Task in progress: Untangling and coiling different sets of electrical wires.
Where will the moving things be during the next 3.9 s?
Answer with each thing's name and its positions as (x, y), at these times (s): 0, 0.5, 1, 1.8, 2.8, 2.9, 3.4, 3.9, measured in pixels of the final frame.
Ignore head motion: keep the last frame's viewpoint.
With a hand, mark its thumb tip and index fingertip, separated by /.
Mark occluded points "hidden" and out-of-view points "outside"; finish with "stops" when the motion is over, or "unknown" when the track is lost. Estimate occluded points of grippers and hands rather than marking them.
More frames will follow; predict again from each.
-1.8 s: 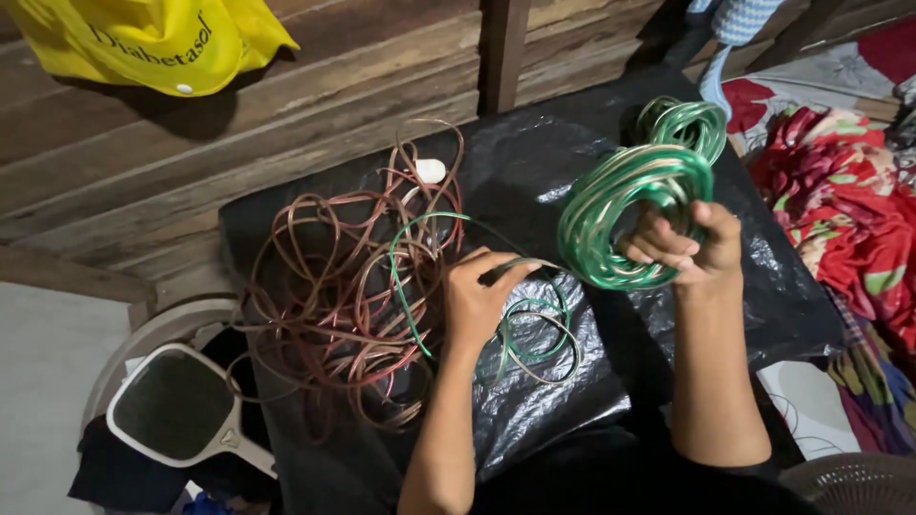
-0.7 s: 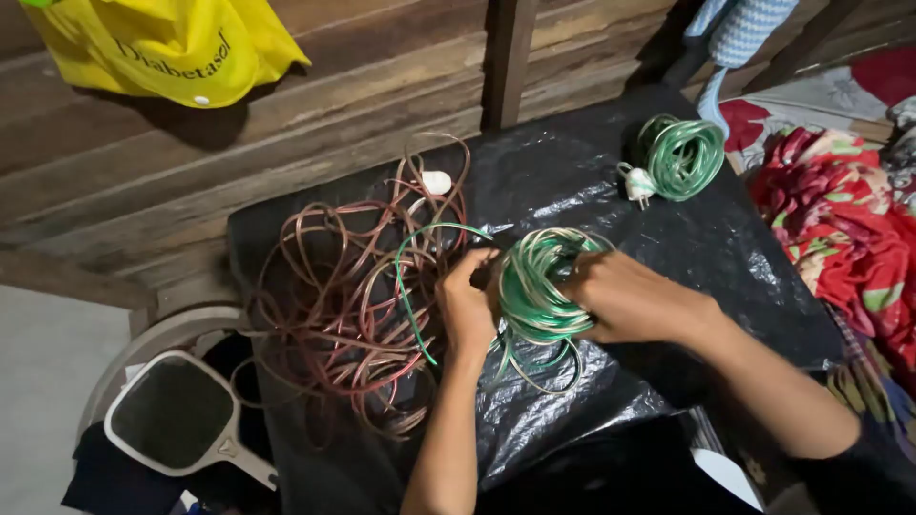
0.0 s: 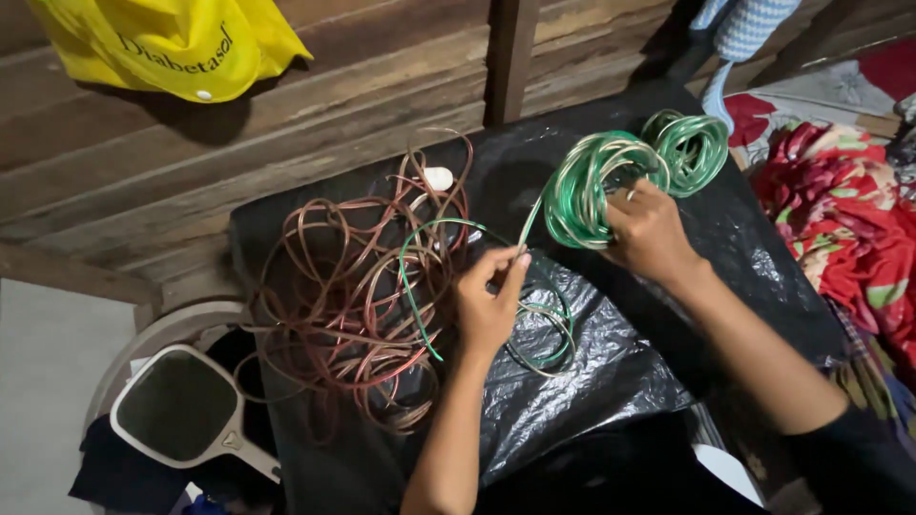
large coil of translucent green wire: (604, 190) (592, 192) (590, 200) (577, 214) (559, 221) stops
left hand: (526, 259)/(521, 251) (510, 266)/(518, 254) (547, 278)/(550, 256) (570, 282)/(568, 264) (556, 278)/(550, 266) (560, 280)/(555, 267) (555, 280)/(550, 262) (571, 286)/(565, 274)
right hand: (596, 242)/(595, 216) (567, 229)/(573, 221) (547, 233)/(557, 220) (545, 223)/(560, 242) (557, 247)/(544, 215) (554, 242)/(544, 213) (564, 246)/(546, 216) (595, 216)/(558, 213)

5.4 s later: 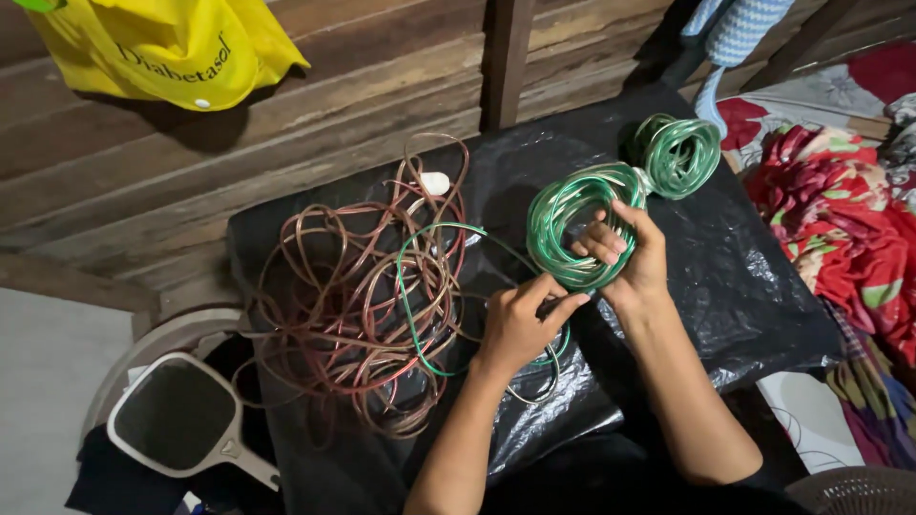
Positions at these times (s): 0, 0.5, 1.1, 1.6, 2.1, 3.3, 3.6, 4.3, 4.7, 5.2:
large coil of translucent green wire: (585, 227) (603, 224) (658, 207) (612, 245) (581, 280) (548, 245) (572, 225) (627, 209) (616, 208) (587, 228)
left hand: (583, 296)/(561, 295) (582, 298)/(568, 294) (538, 274)/(527, 279) (510, 260)/(496, 263) (506, 255)/(493, 256) (492, 258)/(485, 251) (519, 263)/(514, 257) (583, 295)/(574, 286) stops
right hand: (619, 203)/(606, 216) (649, 196)/(633, 210) (725, 186)/(703, 206) (655, 245)/(631, 236) (597, 322)/(586, 291) (553, 294)/(549, 267) (562, 273)/(572, 255) (576, 224)/(596, 238) (570, 224)/(585, 222) (554, 242)/(562, 233)

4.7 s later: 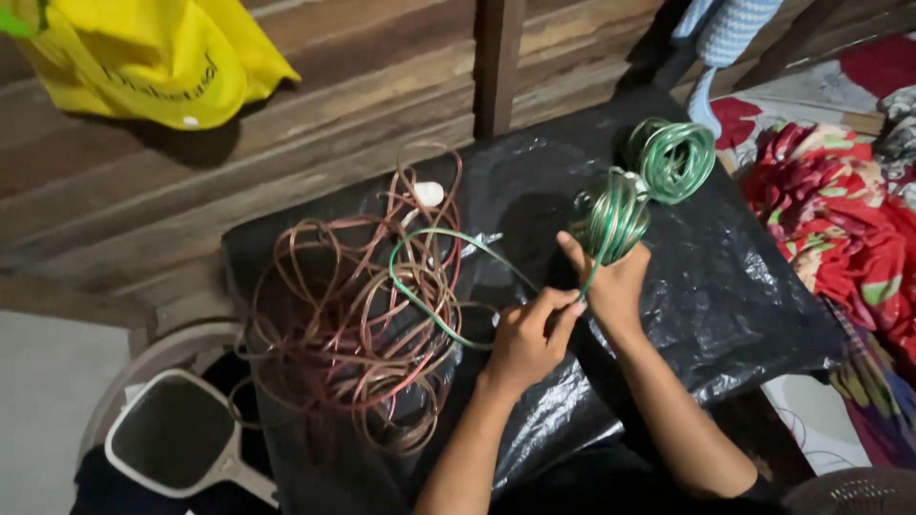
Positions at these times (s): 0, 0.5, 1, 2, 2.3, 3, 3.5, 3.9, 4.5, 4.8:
large coil of translucent green wire: (610, 217) (581, 237) (560, 243) (563, 242) (566, 242) (593, 236) (592, 239) (592, 240) (599, 236) (588, 245)
left hand: (578, 306)/(572, 300) (572, 306)/(572, 301) (561, 303)/(561, 295) (567, 304)/(562, 298) (570, 304)/(562, 301) (577, 309)/(569, 304) (582, 314)/(571, 308) (581, 311)/(569, 307) (587, 317)/(566, 311) (587, 323)/(549, 276)
right hand: (564, 233)/(579, 231) (548, 251)/(556, 242) (541, 262)/(543, 242) (558, 262)/(544, 238) (558, 251)/(549, 241) (607, 227)/(588, 225) (603, 234)/(591, 231) (599, 230)/(589, 231) (634, 215)/(615, 223) (624, 217)/(609, 228)

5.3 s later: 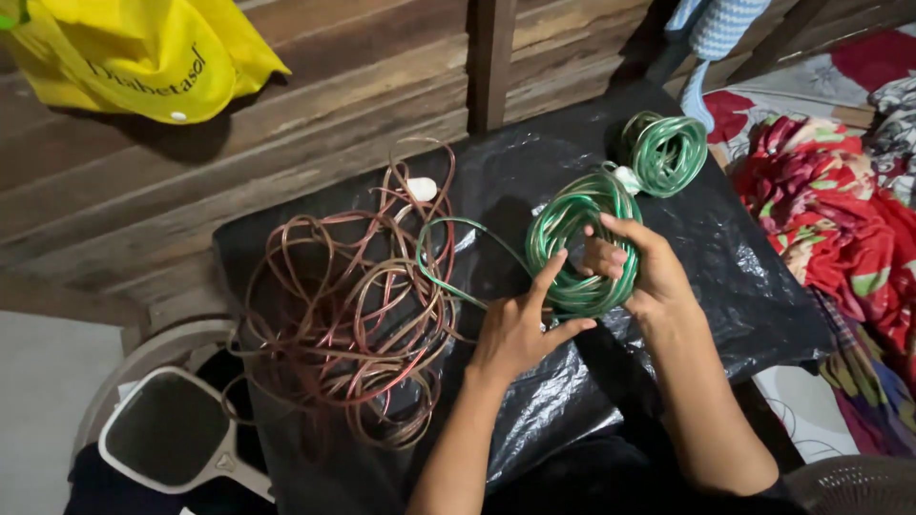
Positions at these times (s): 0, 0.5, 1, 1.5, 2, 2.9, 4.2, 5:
large coil of translucent green wire: (582, 246) (577, 255) (570, 259) (582, 262) (601, 269) (607, 273) (570, 247) (551, 240)
left hand: (593, 327)/(557, 249) (586, 334)/(546, 246) (578, 337)/(541, 251) (583, 331)/(546, 252) (602, 342)/(583, 265) (617, 343)/(592, 293) (600, 278)/(564, 240) (584, 264)/(558, 246)
right hand: (608, 218)/(593, 232) (600, 225)/(586, 241) (591, 223)/(576, 241) (606, 224)/(590, 242) (623, 231)/(607, 250) (622, 223)/(609, 250) (626, 195)/(566, 233) (622, 214)/(558, 235)

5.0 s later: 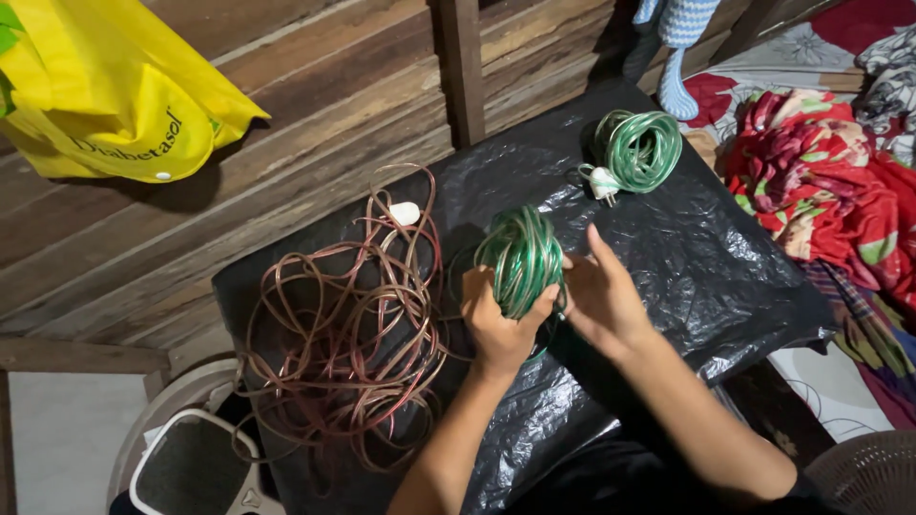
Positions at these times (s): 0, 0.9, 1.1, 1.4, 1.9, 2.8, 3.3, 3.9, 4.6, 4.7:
large coil of translucent green wire: (521, 263) (538, 265) (542, 264) (547, 263) (554, 232) (599, 201) (584, 223) (583, 248) (583, 276) (579, 287)
left hand: (555, 284)/(529, 268) (564, 295)/(515, 255) (574, 301)/(520, 260) (577, 310)/(522, 270) (565, 288)/(499, 222) (534, 288)/(533, 284) (518, 296)/(516, 292) (483, 306)/(468, 297) (470, 292)/(448, 276) (468, 289)/(445, 276)
right hand: (591, 229)/(533, 254) (559, 281)/(528, 269) (555, 276)/(538, 261) (542, 285)/(524, 260) (554, 230)/(557, 219) (669, 154)/(636, 177) (659, 164)/(626, 198) (663, 206)/(631, 242) (669, 286)/(586, 256) (658, 317)/(573, 264)

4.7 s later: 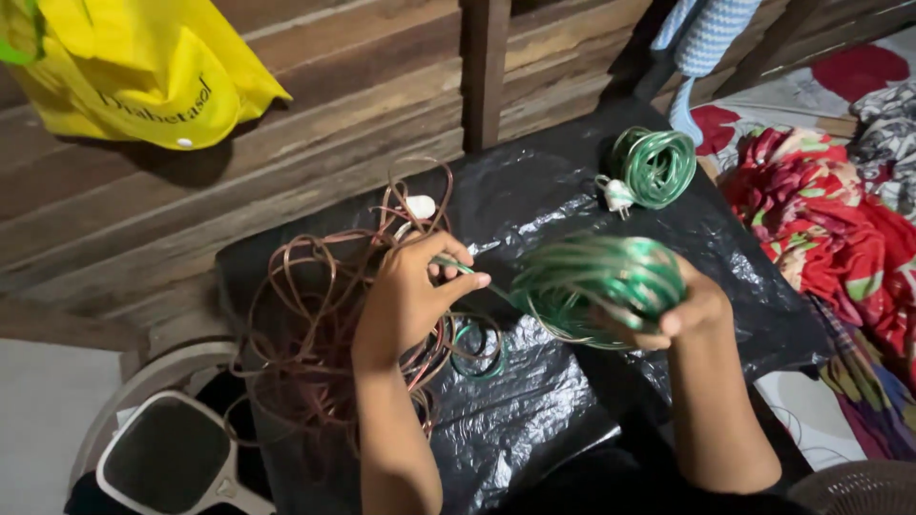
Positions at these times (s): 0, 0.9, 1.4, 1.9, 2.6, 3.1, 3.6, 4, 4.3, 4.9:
large coil of translucent green wire: (598, 288) (559, 249) (580, 220) (603, 212) (603, 220) (593, 219) (588, 223) (598, 224) (609, 227) (630, 241)
left hand: (486, 282)/(463, 268) (495, 247)/(489, 234) (537, 263)/(532, 245) (564, 273)/(565, 256) (572, 283)/(572, 271) (563, 281)/(564, 270) (585, 299)/(576, 299) (593, 312)/(579, 309) (575, 309)/(563, 303) (516, 302)/(502, 286)
right hand: (676, 322)/(594, 265) (538, 318)/(562, 282) (538, 268)/(560, 252) (555, 239)/(572, 245) (600, 212)/(591, 221) (598, 218)/(592, 221) (648, 194)/(595, 196) (644, 202)/(616, 210) (699, 189)/(656, 205) (749, 211)/(695, 242)

